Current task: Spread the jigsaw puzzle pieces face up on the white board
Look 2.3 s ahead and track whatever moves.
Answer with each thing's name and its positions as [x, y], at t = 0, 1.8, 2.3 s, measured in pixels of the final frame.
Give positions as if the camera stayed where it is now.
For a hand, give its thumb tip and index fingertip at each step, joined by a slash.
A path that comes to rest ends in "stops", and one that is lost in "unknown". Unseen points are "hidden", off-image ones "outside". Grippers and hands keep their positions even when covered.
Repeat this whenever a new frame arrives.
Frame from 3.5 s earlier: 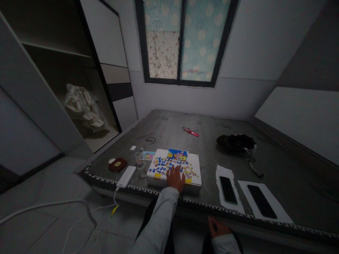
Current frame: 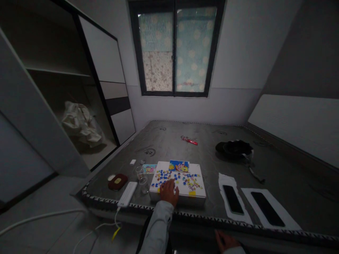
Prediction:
left hand: [175, 187]/[175, 180] [178, 198]/[182, 185] [172, 200]/[176, 190]

